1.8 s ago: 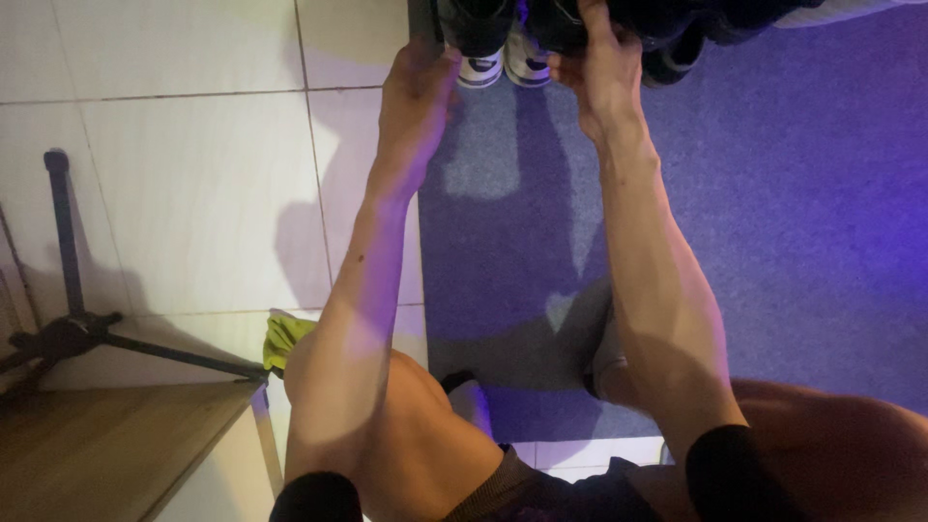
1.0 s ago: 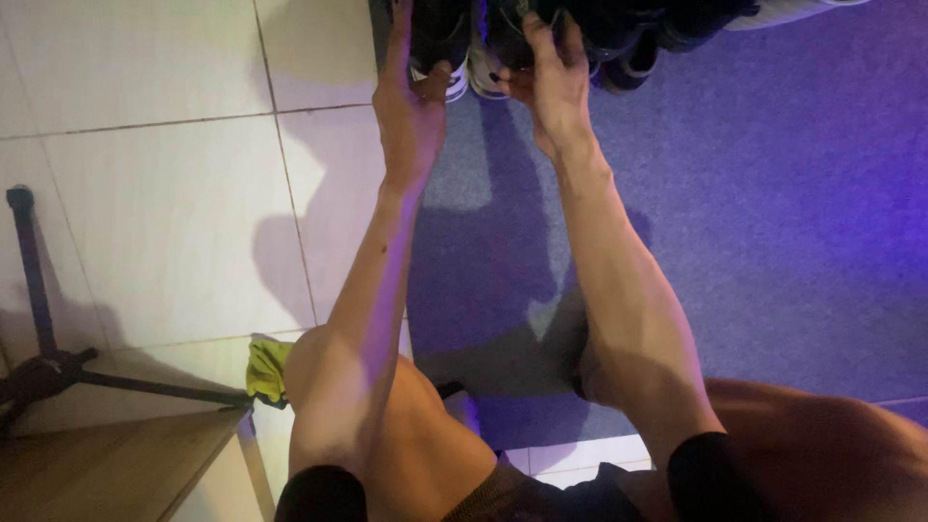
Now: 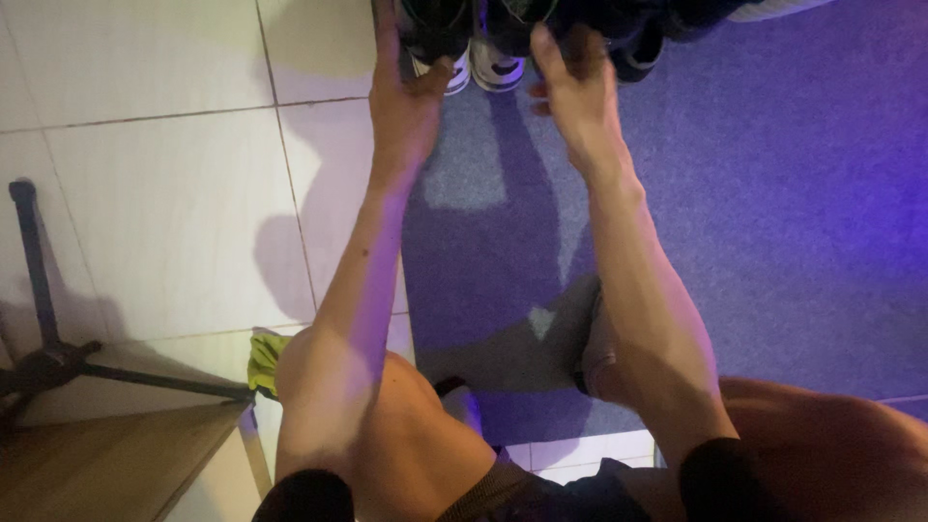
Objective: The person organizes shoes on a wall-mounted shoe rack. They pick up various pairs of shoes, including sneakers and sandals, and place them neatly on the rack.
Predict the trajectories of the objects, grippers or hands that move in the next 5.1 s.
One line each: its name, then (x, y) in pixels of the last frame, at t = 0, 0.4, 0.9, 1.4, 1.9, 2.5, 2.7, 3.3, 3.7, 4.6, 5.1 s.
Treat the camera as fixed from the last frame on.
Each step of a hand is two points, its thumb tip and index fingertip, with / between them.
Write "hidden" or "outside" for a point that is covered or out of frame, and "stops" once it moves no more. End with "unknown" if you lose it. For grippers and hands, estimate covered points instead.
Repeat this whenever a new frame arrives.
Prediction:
white sneaker with black heel patch: (450, 75) (450, 75) (450, 75) (450, 75) (450, 75) (450, 75) (450, 75) (450, 75) (450, 75) (425, 55) (428, 66)
white sneaker with black heel patch: (497, 70) (497, 70) (497, 70) (497, 70) (497, 70) (497, 70) (497, 70) (497, 70) (497, 70) (467, 39) (472, 55)
black strap shoe: (693, 16) (672, 19) (652, 21) (648, 20) (693, 5) stops
left hand: (444, 62)/outside (429, 52)/outside (427, 54)/(366, 1) (435, 59)/outside (444, 34)/(412, 30) (449, 33)/(421, 27) (456, 33)/(423, 32) (484, 100)/(447, 70) (468, 148)/(438, 110) (440, 79)/(435, 61) (431, 71)/(433, 68)

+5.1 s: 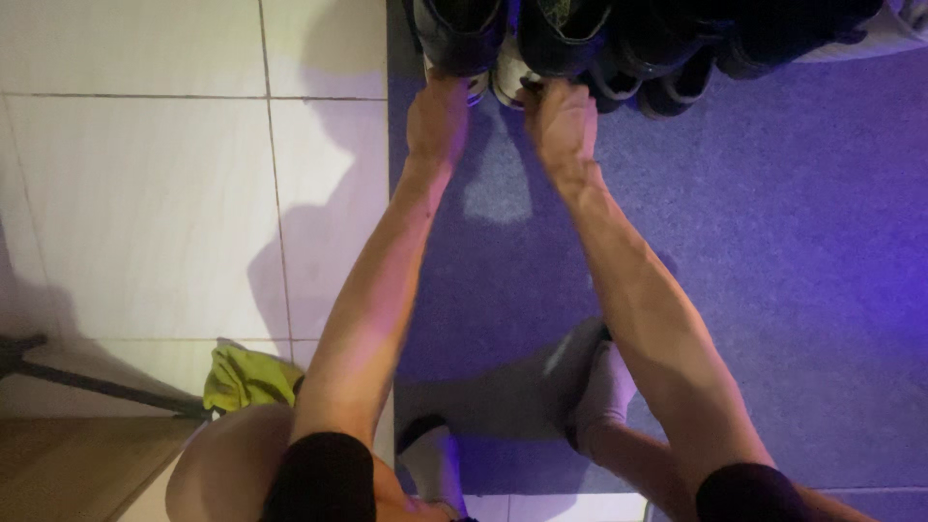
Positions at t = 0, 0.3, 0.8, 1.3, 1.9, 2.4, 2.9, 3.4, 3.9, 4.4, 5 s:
white sneaker with black heel patch: (515, 83) (512, 83) (520, 82) (534, 88) stops
black sandal: (615, 87) (615, 87) (615, 87) (615, 87) (620, 87) (620, 87) (619, 87) (619, 87) (619, 87) (626, 84) (640, 99)
black sandal: (674, 88) (674, 88) (674, 88) (674, 88) (674, 88) (674, 88) (674, 88) (702, 87) (699, 97) stops
left hand: (457, 85)/(458, 81) (455, 87)/(457, 87) (456, 89)/(459, 88) (460, 119)/(440, 71) (474, 194)/(440, 160) stops
right hand: (524, 91)/(531, 89) (523, 87)/(537, 88) (533, 92)/(538, 82) (563, 118)/(595, 81) (599, 97)/(623, 74) (598, 96)/(619, 73) (627, 103)/(686, 74) (669, 96)/(744, 61) (653, 111)/(741, 72) (620, 107)/(647, 55) (553, 106)/(591, 73)

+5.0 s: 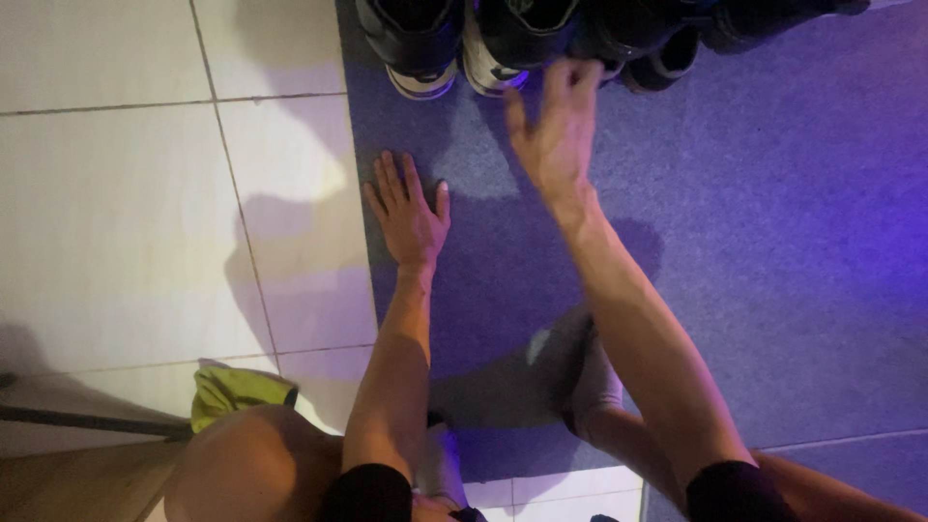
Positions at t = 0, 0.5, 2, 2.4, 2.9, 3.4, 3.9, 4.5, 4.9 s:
white sneaker with black heel patch: (422, 84) (422, 84) (448, 68) (442, 68) (431, 94) stops
white sneaker with black heel patch: (494, 77) (498, 74) (516, 93) (516, 93) (516, 93) (492, 100) (502, 98) (513, 96) (513, 96)
black sandal: (602, 68) (602, 68) (602, 68) (602, 68) (602, 68) (578, 96) (578, 90) (568, 82) (568, 80)
black sandal: (661, 64) (661, 64) (661, 64) (661, 64) (661, 64) (661, 64) (661, 64) (661, 64) (649, 78)
left hand: (443, 182)/(404, 155) (445, 182)/(405, 156) (487, 84)/(403, 43) (481, 84)/(396, 41) (480, 130)/(425, 112) (508, 125)/(456, 90) (514, 104)/(477, 79) (569, 129)/(521, 101) (588, 106)/(552, 79)
right hand: (514, 94)/(548, 60) (504, 79)/(518, 46) (460, 254)/(506, 202) (460, 248)/(502, 201) (457, 251)/(500, 200) (563, 123)/(604, 99) (562, 108)/(588, 97) (631, 118)/(669, 105) (633, 103)/(654, 95)

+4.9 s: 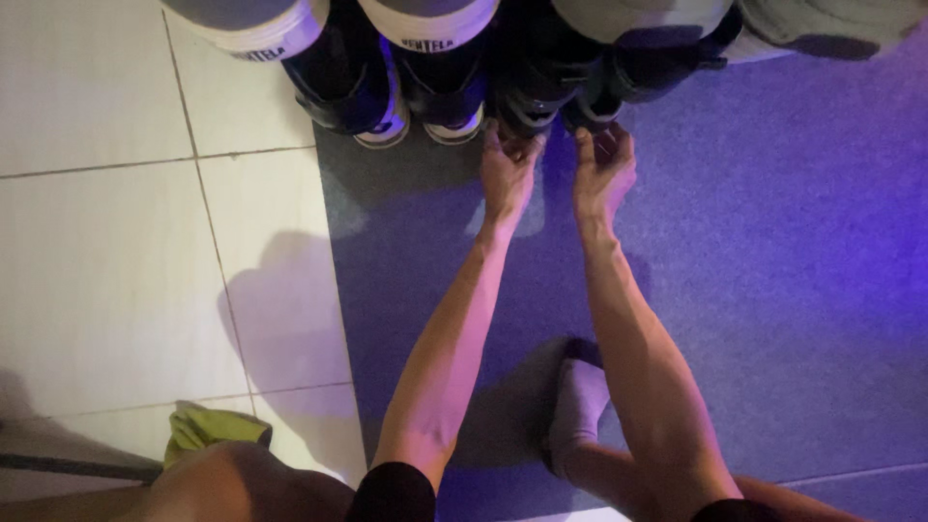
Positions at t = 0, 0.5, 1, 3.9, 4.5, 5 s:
black strap shoe: (544, 65) (544, 65) (544, 65) (558, 93) (538, 64) (541, 67)
left hand: (542, 136)/(507, 112) (515, 156)/(499, 146) (488, 134)/(471, 72) (573, 129)/(559, 46) (560, 97)/(541, 30) (559, 90)/(539, 20)
right hand: (583, 132)/(605, 124) (593, 126)/(646, 99) (537, 96)/(569, 49) unknown

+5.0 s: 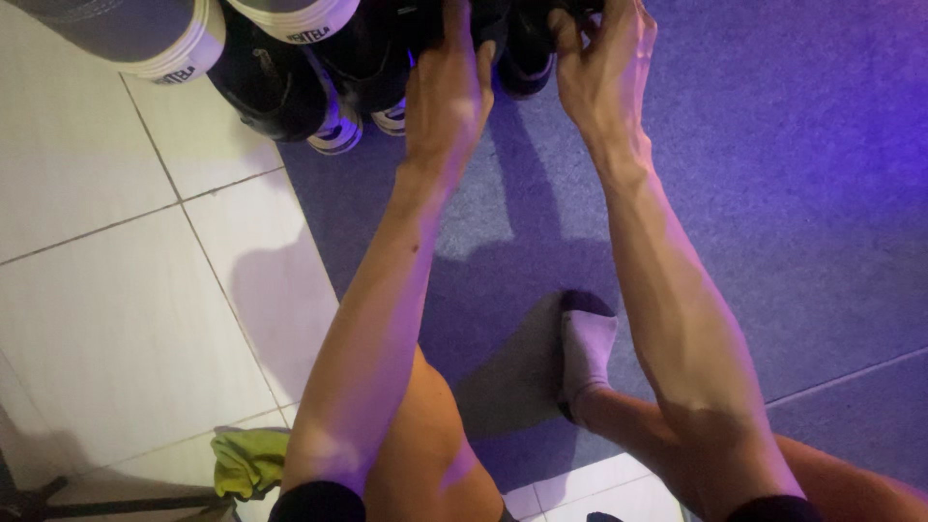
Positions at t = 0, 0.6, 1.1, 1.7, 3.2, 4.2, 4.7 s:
black sneaker: (273, 90) (273, 90) (273, 90) (273, 90) (227, 71) (199, 101) (206, 84)
black sneaker: (365, 70) (365, 70) (365, 70) (365, 70) (365, 70) (350, 61) (361, 44)
black strap shoe: (467, 26) (466, 27) (466, 26) (453, 33) (413, 30) stops
black strap shoe: (580, 15) (578, 15) (573, 15) (558, 10) outside stops
left hand: (488, 43)/outside (489, 47)/outside (488, 46)/outside (456, 82)/(405, 2) (276, 131)/(228, 98) (277, 138)/(200, 67) (267, 113)/(239, 82)
right hand: (561, 13)/outside (556, 17)/outside (552, 10)/outside (535, 48)/outside (234, 120)/(232, 92) (336, 118)/(323, 65) (322, 95)/(324, 60)

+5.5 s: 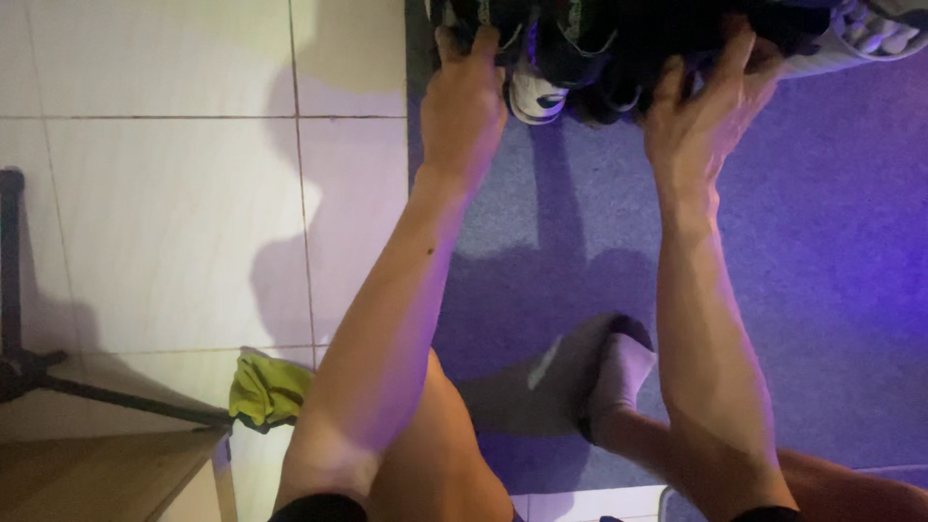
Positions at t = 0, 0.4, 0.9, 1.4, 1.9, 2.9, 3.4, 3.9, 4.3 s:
black sneaker: (476, 26) (481, 28) (491, 30) (490, 33) (492, 18) (525, 38) stops
black strap shoe: (732, 36) (734, 37) (741, 40) (769, 37) (769, 37) hidden hidden hidden hidden
left hand: (496, 70)/(488, 23) (498, 68)/(491, 27) (501, 73)/(497, 33) (497, 72)/(490, 39) (499, 66)/(494, 33) (712, 67)/(664, 46) (718, 62)/outside (716, 62)/outside (720, 64)/(669, 1)
right hand: (680, 75)/(729, 25) (693, 62)/(720, 29) (692, 55)/(720, 27) (790, 91)/(825, 55) (771, 88)/(811, 59) outside outside (772, 0)/outside outside

